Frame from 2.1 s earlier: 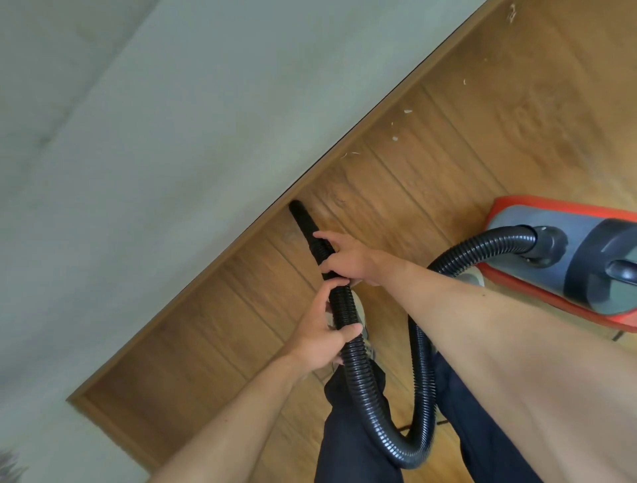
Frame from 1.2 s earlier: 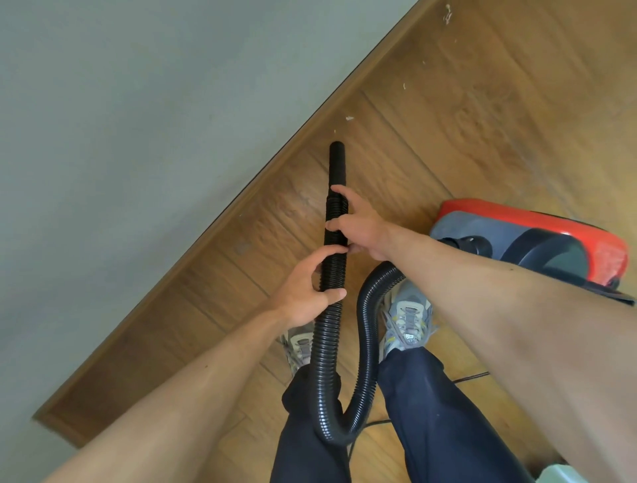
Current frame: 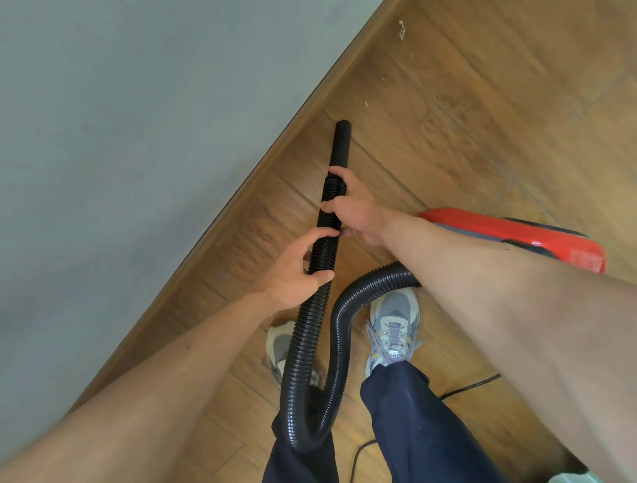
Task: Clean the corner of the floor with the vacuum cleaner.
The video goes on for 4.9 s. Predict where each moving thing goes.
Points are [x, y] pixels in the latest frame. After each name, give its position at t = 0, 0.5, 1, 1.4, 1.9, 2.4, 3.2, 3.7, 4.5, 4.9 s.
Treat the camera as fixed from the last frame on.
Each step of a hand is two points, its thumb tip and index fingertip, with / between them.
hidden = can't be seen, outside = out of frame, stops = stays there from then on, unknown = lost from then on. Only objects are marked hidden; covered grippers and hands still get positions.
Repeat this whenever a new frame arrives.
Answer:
black ribbed vacuum hose with nozzle: [321, 262] [332, 242] [348, 225] [353, 225] [350, 213] [346, 179] [379, 138] [405, 137] [418, 140] [429, 120]
red and grey vacuum cleaner body: [518, 239] [537, 229] [510, 291] [597, 212] [600, 214] [607, 187] outside outside outside outside
left hand: [332, 272]/[341, 232] [343, 260]/[352, 209] [362, 238]/[375, 193] [368, 237]/[382, 195] [367, 225]/[379, 181] [363, 187]/[374, 145] [397, 150]/[405, 93] [427, 147]/[432, 89] [444, 151]/[444, 91] [454, 133]/[454, 75]
right hand: [325, 208]/[326, 170] [346, 186]/[349, 150] [360, 166]/[361, 131] [362, 175]/[374, 130] [351, 169]/[366, 127] [351, 136]/[365, 98] [376, 94]/[383, 56] [402, 84]/[400, 49] [409, 88]/[401, 53] [421, 61]/[412, 31]

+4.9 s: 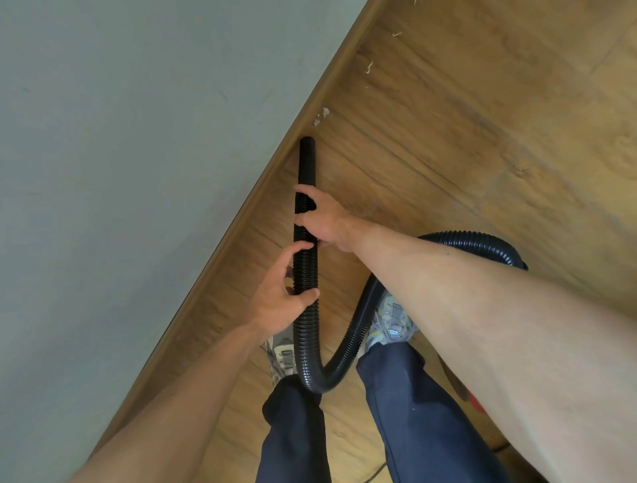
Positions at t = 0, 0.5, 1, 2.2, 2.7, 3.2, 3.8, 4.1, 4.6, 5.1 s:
black ribbed vacuum hose with nozzle: [306, 273] [313, 246] [337, 238] [354, 207] [363, 194] [373, 187] [386, 169] [402, 156] [417, 123] [444, 104]
red and grey vacuum cleaner body: [463, 388] [479, 360] [504, 336] [504, 336] hidden hidden hidden hidden [627, 220] outside
left hand: [319, 292]/[315, 243] [326, 262]/[326, 216] [348, 255]/[362, 208] [375, 219]/[380, 167] [382, 208]/[383, 153] [393, 205]/[394, 149] [405, 187]/[405, 134] [417, 175]/[425, 119] [437, 139]/[441, 85] [464, 118]/[474, 67]
right hand: [298, 219]/[294, 186] [310, 192]/[307, 158] [342, 182]/[340, 150] [354, 148]/[352, 119] [355, 138]/[351, 110] [359, 133]/[356, 102] [375, 116]/[374, 81] [395, 101]/[395, 66] [410, 69]/[410, 36] [442, 52]/[443, 17]

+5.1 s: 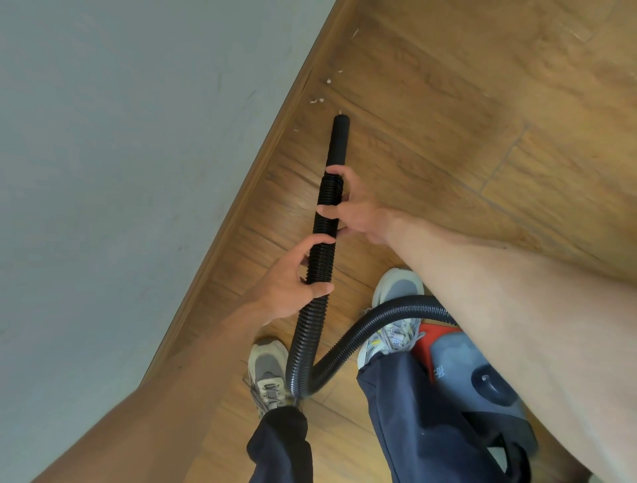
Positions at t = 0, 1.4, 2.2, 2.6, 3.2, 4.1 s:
black ribbed vacuum hose with nozzle: [320, 266] [313, 238] [340, 201] [335, 185] [344, 156] [388, 121]
red and grey vacuum cleaner body: [476, 388] [492, 377] [492, 377] [486, 344] [440, 374] [433, 356]
left hand: [333, 285]/[338, 240] [327, 257]/[327, 210] [358, 217]/[354, 167] [351, 202]/[352, 150] [362, 172]/[363, 115] [405, 138]/[413, 84]
right hand: [318, 213]/[322, 173] [306, 183]/[308, 142] [327, 145]/[329, 106] [334, 127]/[339, 90] [339, 98]/[345, 60] [387, 65]/[389, 27]

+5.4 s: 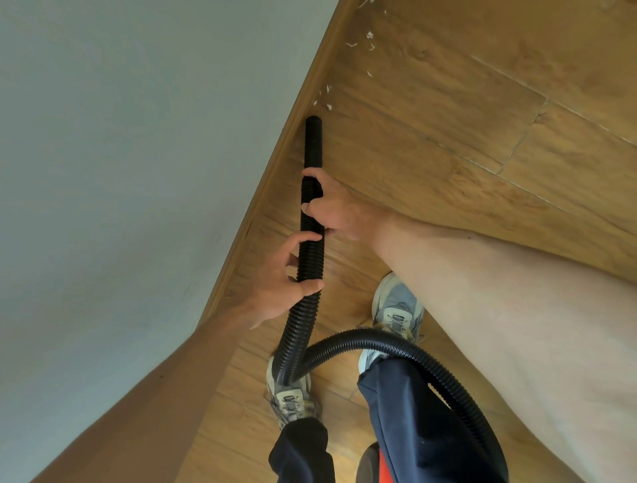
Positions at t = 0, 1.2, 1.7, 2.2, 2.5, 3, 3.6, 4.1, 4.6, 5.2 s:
black ribbed vacuum hose with nozzle: [311, 262] [335, 223] [357, 219] [373, 205] [370, 200] [354, 204] [351, 161] [357, 153] [377, 125] [399, 118]
red and grey vacuum cleaner body: [376, 466] [376, 466] [376, 466] hidden hidden hidden [402, 377] [418, 374] stops
left hand: [323, 283]/[323, 236] [352, 242]/[348, 196] [373, 237]/[374, 191] [391, 223]/[390, 174] [388, 218]/[389, 166] [366, 220]/[369, 171] [366, 173]/[368, 122] [373, 166]/[378, 110] [393, 138]/[398, 83] [415, 130]/[422, 80]
right hand: [307, 208]/[302, 171] [330, 172]/[321, 135] [352, 168]/[345, 130] [367, 152]/[359, 114] [366, 147]/[357, 110] [352, 147]/[346, 112] [353, 109]/[347, 76] [354, 98]/[350, 62] [372, 72]/[364, 36] [394, 67]/[391, 31]

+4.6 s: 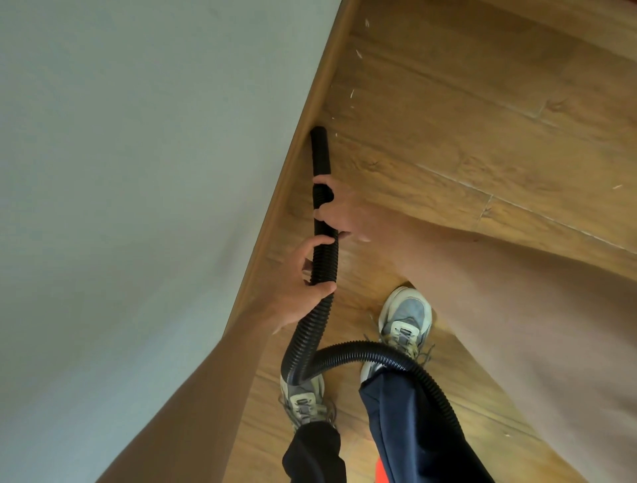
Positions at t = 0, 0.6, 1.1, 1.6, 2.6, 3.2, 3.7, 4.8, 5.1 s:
black ribbed vacuum hose with nozzle: [324, 265] [342, 259] [358, 250] [340, 247] [357, 182] [354, 190] [379, 138] [384, 104] [378, 110]
left hand: [335, 285]/[335, 238] [352, 280]/[356, 234] [370, 272]/[376, 225] [350, 270]/[358, 221] [375, 202]/[368, 147] [372, 206]/[364, 154] [395, 154]/[391, 99] [400, 120]/[399, 62] [397, 127]/[394, 66]
right hand: [319, 214]/[312, 179] [338, 210]/[334, 174] [355, 211]/[359, 165] [338, 205]/[356, 165] [341, 140]/[346, 102] [336, 149]/[337, 110] [361, 99]/[358, 57] [380, 51]/[382, 17] [374, 55]/[375, 24]

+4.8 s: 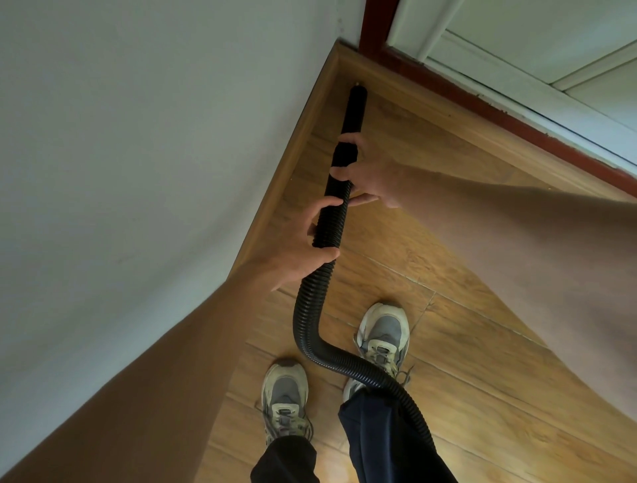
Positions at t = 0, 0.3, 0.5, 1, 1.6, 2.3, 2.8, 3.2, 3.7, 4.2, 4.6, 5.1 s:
black ribbed vacuum hose with nozzle: [329, 228] [323, 235] [312, 254] [335, 227] [316, 247] [268, 335] [260, 361] [304, 363] [513, 461] outside outside outside
left hand: [340, 254]/[343, 199] [336, 261]/[337, 204] [325, 280]/[328, 224] [347, 253]/[348, 198] [329, 269]/[325, 216] [282, 357]/[275, 306] [273, 391]/[269, 336] [314, 404]/[334, 341] outside/[592, 465] outside outside outside
right hand: [330, 177]/[336, 141] [324, 181]/[329, 148] [315, 199]/[320, 166] [335, 174]/[338, 139] [314, 192]/[316, 157] [263, 273]/[267, 238] [262, 296]/[269, 257] [333, 282]/[348, 233] [586, 391]/outside outside outside outside

